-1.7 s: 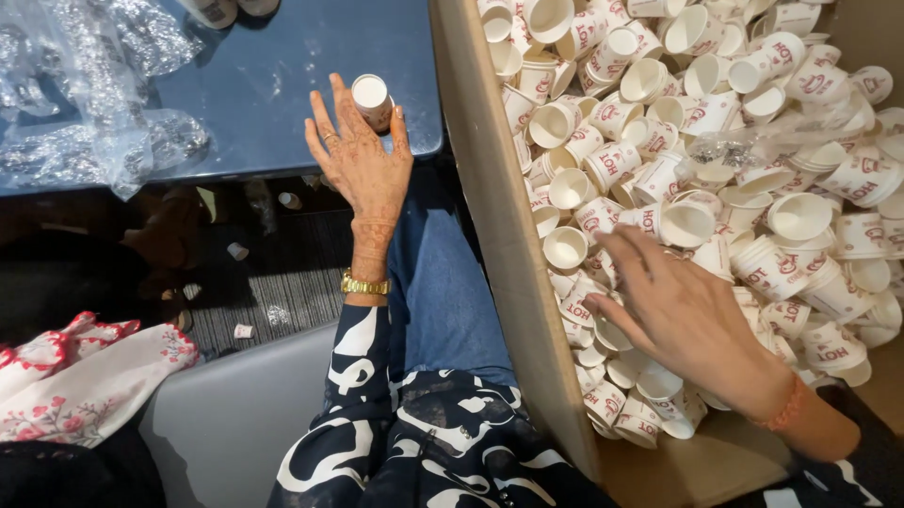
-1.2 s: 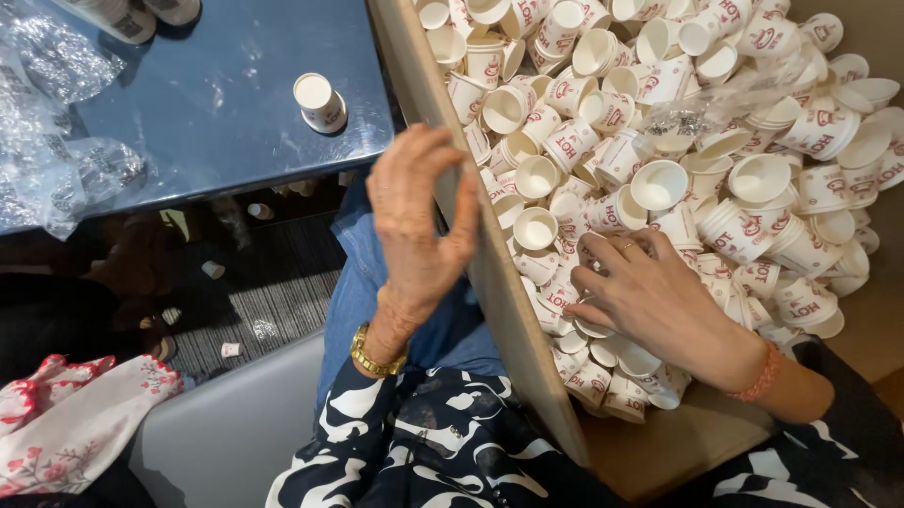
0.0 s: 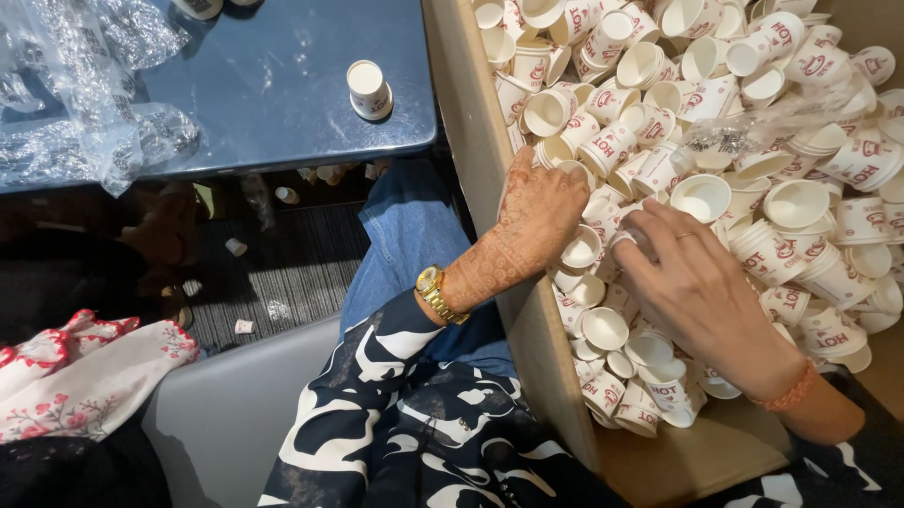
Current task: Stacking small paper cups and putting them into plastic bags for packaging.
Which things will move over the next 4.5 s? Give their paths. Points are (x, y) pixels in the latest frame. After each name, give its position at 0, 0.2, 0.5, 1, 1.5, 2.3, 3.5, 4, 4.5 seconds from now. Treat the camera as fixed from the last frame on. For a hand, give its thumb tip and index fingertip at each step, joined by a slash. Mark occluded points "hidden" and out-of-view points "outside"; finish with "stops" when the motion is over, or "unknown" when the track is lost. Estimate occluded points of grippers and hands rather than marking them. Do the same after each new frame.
white paper cup with red print: hidden hidden (580, 142) (378, 81) (377, 84) hidden hidden hidden hidden
white paper cup with red print: (626, 243) (623, 254) (629, 254) (572, 303) (637, 197) (381, 46) (385, 68) stops
white paper cup with red print: hidden hidden hidden hidden hidden hidden hidden (513, 1) outside
left hand: (579, 226)/(573, 186) (607, 232)/(593, 168) (591, 170)/(563, 112) (403, 95)/(357, 63) (412, 109)/(339, 72) (438, 150)/(407, 107) (434, 168)/(417, 117) (427, 174)/(416, 121) (421, 169)/(412, 118)
right hand: (647, 270)/(630, 242) (633, 279)/(622, 243) (628, 265)/(632, 209) (597, 313)/(573, 301) (630, 214)/(634, 164) (382, 71)/(370, 24) unknown

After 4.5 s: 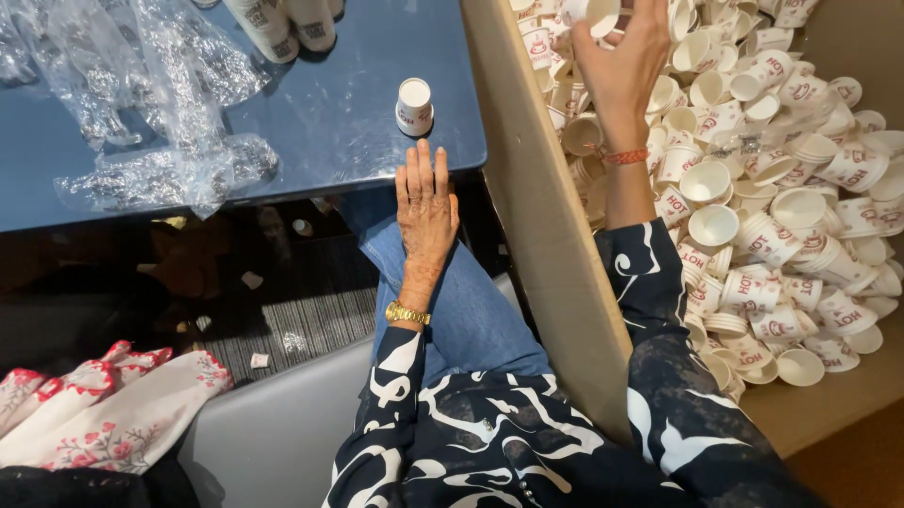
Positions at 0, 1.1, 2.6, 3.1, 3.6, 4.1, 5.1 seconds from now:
white paper cup with red print: (593, 14) (399, 46) (411, 107) (411, 107) (411, 107) (411, 107) hidden
white paper cup with red print: hidden hidden hidden hidden (643, 15) (646, 11) (410, 117)
right hand: (584, 20)/outside (394, 63)/(402, 26) unknown

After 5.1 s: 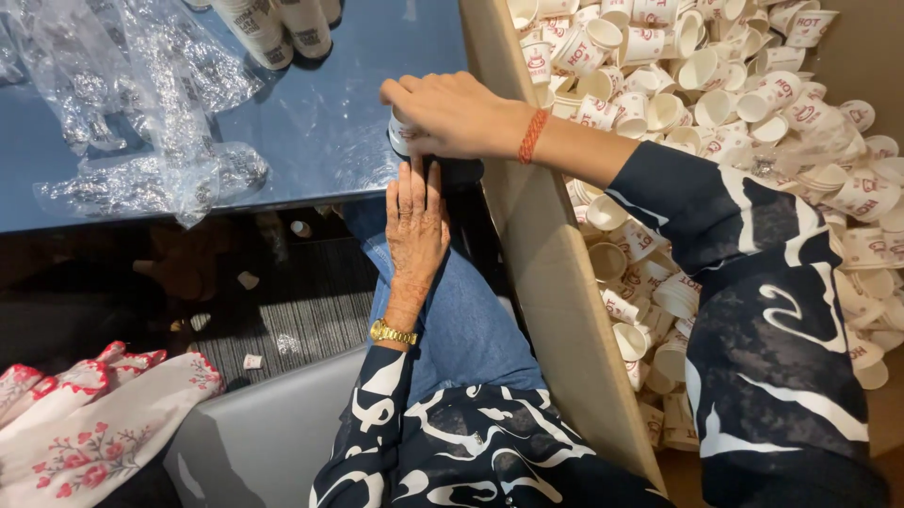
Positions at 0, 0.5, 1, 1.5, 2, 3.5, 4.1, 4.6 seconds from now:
white paper cup with red print: hidden (574, 49) (596, 28) (587, 41) (585, 49) (457, 63) (412, 112) (412, 112)
left hand: (436, 210)/(430, 164) (436, 210)/(433, 167) (436, 211)/(430, 167) (436, 210)/(431, 166) (436, 211)/(432, 166) (442, 211)/(439, 165) (452, 201)/(450, 159) (447, 198)/(448, 156)
right hand: (410, 148)/(393, 96) (560, 65)/(592, 43) (569, 32)/(605, 43) (568, 68)/(621, 65) (567, 69)/(602, 75) (461, 89)/(472, 48) (531, 51)/(558, 19) (575, 87)/(582, 58)

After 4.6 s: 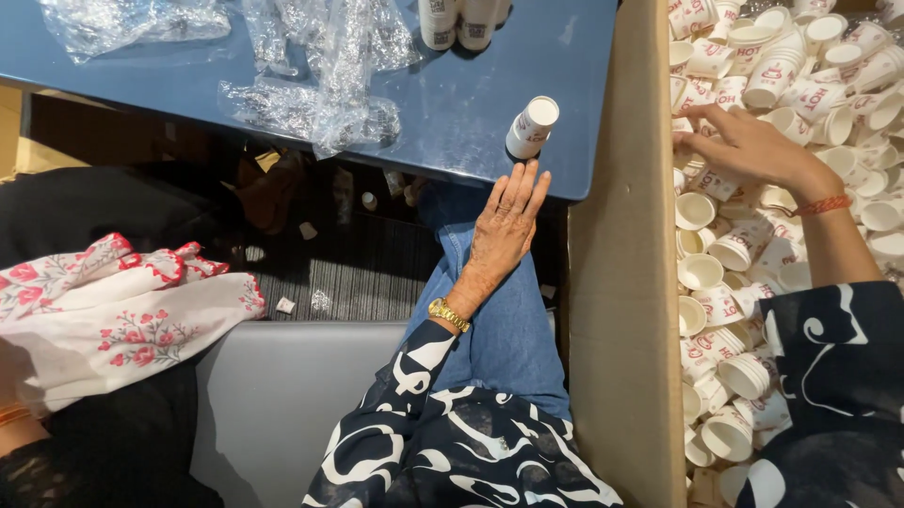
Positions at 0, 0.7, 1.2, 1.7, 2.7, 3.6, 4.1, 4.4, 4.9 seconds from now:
white paper cup with red print: hidden (758, 146) (731, 94) (756, 150) (764, 148) (772, 158) (695, 138) (632, 123) (536, 99)
right hand: (686, 139)/(694, 114) (751, 145)/(746, 122) (716, 129)/(745, 91) (757, 95)/(758, 119) (792, 118)/(783, 132) (785, 124)/(770, 134) unknown

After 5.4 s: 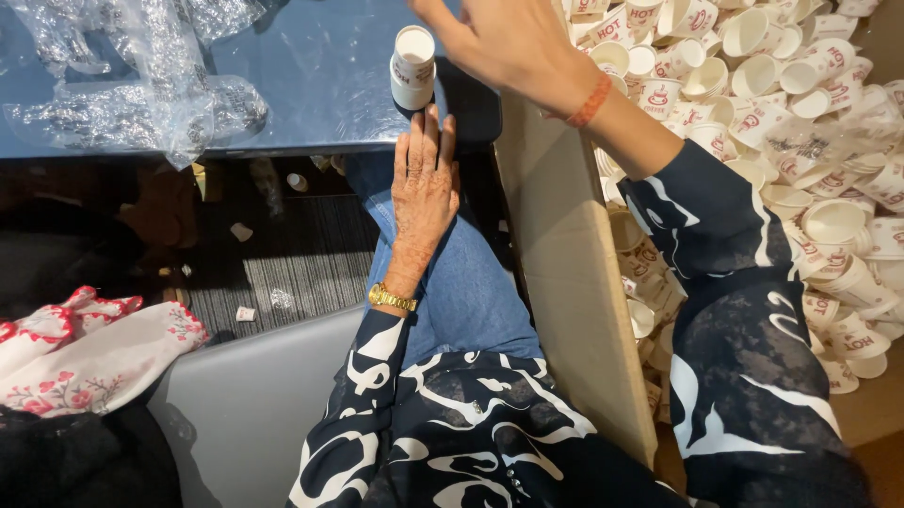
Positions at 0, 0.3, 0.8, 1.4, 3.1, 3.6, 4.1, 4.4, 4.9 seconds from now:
white paper cup with red print: hidden hidden hidden hidden hidden (491, 39) (426, 26) (424, 61) (424, 61)
white paper cup with red print: hidden hidden hidden hidden hidden (508, 60) (440, 69) (434, 96) (425, 23)
left hand: (453, 166)/(446, 117) (453, 167)/(445, 120) (453, 168)/(444, 122) (460, 171)/(455, 121) (454, 172)/(450, 121) (454, 174)/(452, 124) (443, 172)/(437, 135) (446, 181)/(434, 148) (453, 170)/(448, 122)
right hand: (417, 8)/(443, 0) (346, 59)/outside (364, 59)/(370, 42) outside/(520, 8) (571, 25)/(595, 38) (487, 68)/(500, 44) (410, 73)/(378, 55) (440, 91)/(376, 79) (411, 66)/(423, 35)

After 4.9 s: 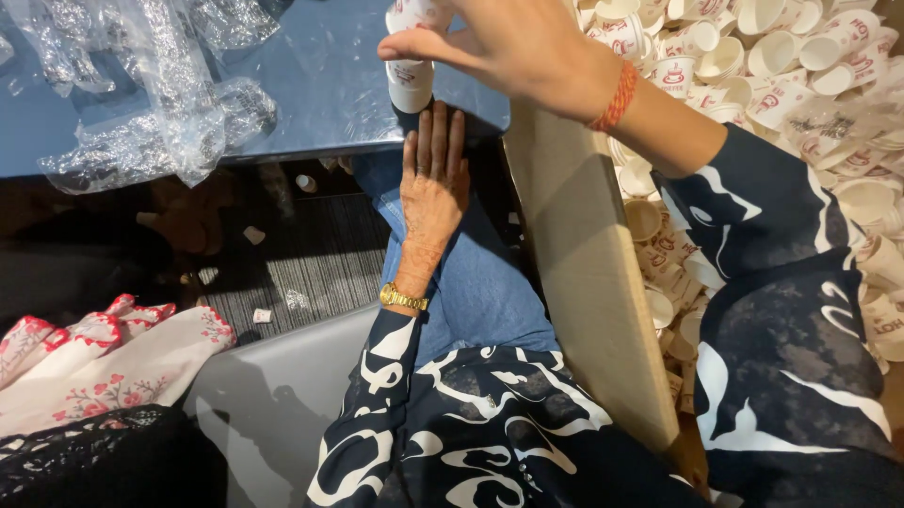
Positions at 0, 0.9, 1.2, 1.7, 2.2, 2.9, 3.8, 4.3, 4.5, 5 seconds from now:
white paper cup with red print: (415, 17) (407, 52) (407, 52) (407, 52) (407, 52) (407, 52) hidden hidden hidden hidden
white paper cup with red print: hidden hidden hidden hidden hidden (379, 66) (401, 28) (389, 76) stops
white paper cup with red print: hidden hidden hidden hidden hidden outside outside (466, 63) (448, 93) (455, 92)
left hand: (463, 163)/(454, 114) (462, 161)/(451, 112) (461, 161)/(450, 110) (460, 160)/(448, 110) (489, 157)/(444, 102) (404, 68)/(350, 30) (427, 45)/outside (413, 106)/(384, 65) (409, 89)/(426, 51) (438, 99)/(433, 62)
right hand: (406, 63)/(418, 29) (567, 9)/outside outside (561, 17)/(597, 3) unknown

